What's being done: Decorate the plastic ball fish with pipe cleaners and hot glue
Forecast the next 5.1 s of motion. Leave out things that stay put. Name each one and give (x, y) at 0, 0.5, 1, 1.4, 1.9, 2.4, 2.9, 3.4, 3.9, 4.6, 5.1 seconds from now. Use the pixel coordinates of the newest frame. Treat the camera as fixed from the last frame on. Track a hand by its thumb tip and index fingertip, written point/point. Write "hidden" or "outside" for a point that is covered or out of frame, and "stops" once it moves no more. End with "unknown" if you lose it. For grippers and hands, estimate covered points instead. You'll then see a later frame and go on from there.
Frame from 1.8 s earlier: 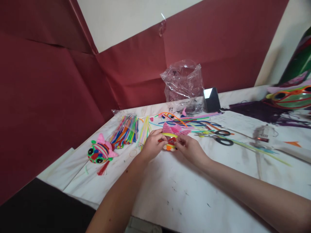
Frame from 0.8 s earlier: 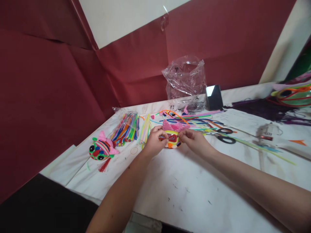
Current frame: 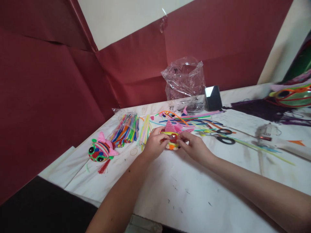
bent red pipe cleaner: (173, 138) (173, 137) (172, 134) (167, 126) (167, 124) (164, 125) (168, 126) (181, 133) (187, 141) (201, 164) (198, 160)
black-handled scissors: (219, 135) (219, 135) (219, 135) (219, 135) (219, 135) (226, 137) (234, 140) (192, 154) (202, 165) (227, 163) (230, 145)
left hand: (167, 139)/(170, 140) (168, 138)/(170, 138) (167, 137)/(170, 138) (165, 134)/(164, 136) (168, 133)/(163, 132) (165, 134)/(161, 134) (166, 134)/(162, 135) (176, 146)/(174, 143) (184, 155)/(182, 152) (159, 141)/(160, 141) (195, 157)/(195, 161)
right hand: (179, 140)/(179, 144) (178, 138)/(179, 141) (178, 138)/(178, 141) (184, 128)/(183, 129) (242, 123)/(237, 125) unknown

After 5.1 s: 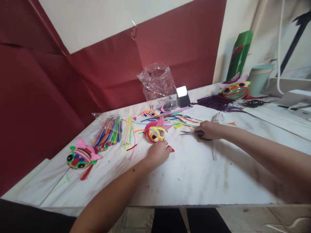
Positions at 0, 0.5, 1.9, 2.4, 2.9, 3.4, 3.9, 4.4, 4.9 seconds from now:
clear plastic ball fish with pink fins and yellow trim: (155, 132) (155, 132) (155, 132) (155, 132) (155, 132) (156, 133) (148, 133) (155, 137) (154, 136)
bent red pipe cleaner: (171, 149) (172, 151) (156, 142) (157, 144) (157, 145) (160, 135) (161, 128) (157, 134) (158, 135)
left hand: (169, 148)/(169, 151) (159, 140)/(163, 140) (150, 140)/(150, 145) (154, 140)/(153, 146) (154, 140)/(154, 146) (154, 136)/(154, 125) (148, 131)/(144, 127) (153, 137)/(145, 132) (152, 136)/(145, 130)
right hand: (201, 136)/(198, 137) (197, 133)/(193, 134) (154, 141)/(159, 146) (155, 141)/(159, 145) (155, 142)/(157, 145) (158, 134)/(162, 137) (161, 129)/(165, 133) (157, 137)/(162, 140) (159, 136)/(161, 137)

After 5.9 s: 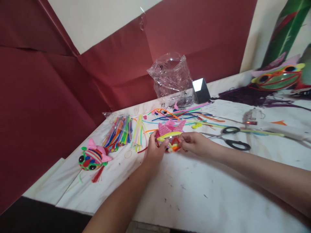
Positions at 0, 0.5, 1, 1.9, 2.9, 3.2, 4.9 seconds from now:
left hand: (167, 139)/(158, 130) (174, 144)/(160, 131) (172, 142)/(160, 130) (174, 144)/(159, 131) (175, 145)/(160, 131) (170, 140)/(159, 130) (177, 146)/(160, 128)
right hand: (180, 146)/(184, 147) (181, 147)/(183, 147) (184, 146)/(185, 147) (178, 141)/(181, 147) (176, 142)/(182, 147) (178, 137)/(183, 143) (178, 141)/(180, 143)

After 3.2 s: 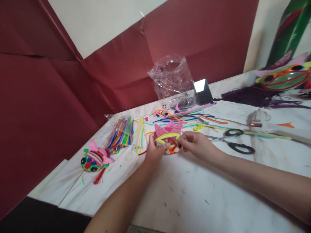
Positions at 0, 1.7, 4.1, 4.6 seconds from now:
bent red pipe cleaner: (173, 142) (177, 145) (196, 132) (196, 132)
white hot glue gun: (262, 124) (262, 124) (208, 166) (207, 165)
left hand: (170, 143)/(159, 133) (177, 149)/(160, 131) stops
right hand: (178, 140)/(183, 146) (178, 143)/(180, 146) (216, 169)/(204, 170) unknown

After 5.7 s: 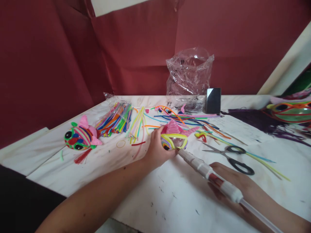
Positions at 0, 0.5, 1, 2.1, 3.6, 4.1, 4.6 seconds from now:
white hot glue gun: (211, 175) (212, 176) (212, 176) (211, 176) (221, 168) (217, 167) hidden
left hand: (176, 150)/(165, 125) (176, 150)/(165, 126) (176, 150)/(165, 126) (176, 150)/(165, 126) (181, 152)/(165, 126) stops
right hand: (211, 178)/(217, 192) (212, 177)/(218, 192) (213, 178)/(211, 187) (213, 175)/(212, 187) (219, 164)/(224, 179) (213, 163)/(212, 179) unknown

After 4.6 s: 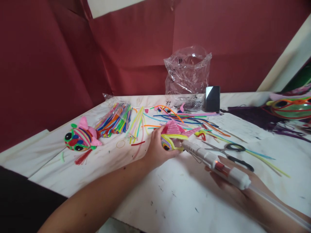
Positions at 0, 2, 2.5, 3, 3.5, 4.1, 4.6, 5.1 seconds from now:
clear plastic ball fish with pink fins and yellow trim: (174, 137) (173, 136) (173, 137) (169, 133) (166, 131) (167, 132) (168, 132) hidden
bent red pipe cleaner: (202, 137) (202, 137) (202, 137) (202, 137) (202, 137) hidden hidden (184, 145)
white hot glue gun: hidden (226, 159) (225, 159) (271, 135) (270, 143) (258, 142) stops
left hand: (181, 152)/(166, 126) (177, 149)/(161, 125) (177, 150)/(162, 125) (175, 144)/(161, 124) (171, 140)/(156, 124) (171, 142)/(157, 125) (171, 143)/(158, 125) unknown

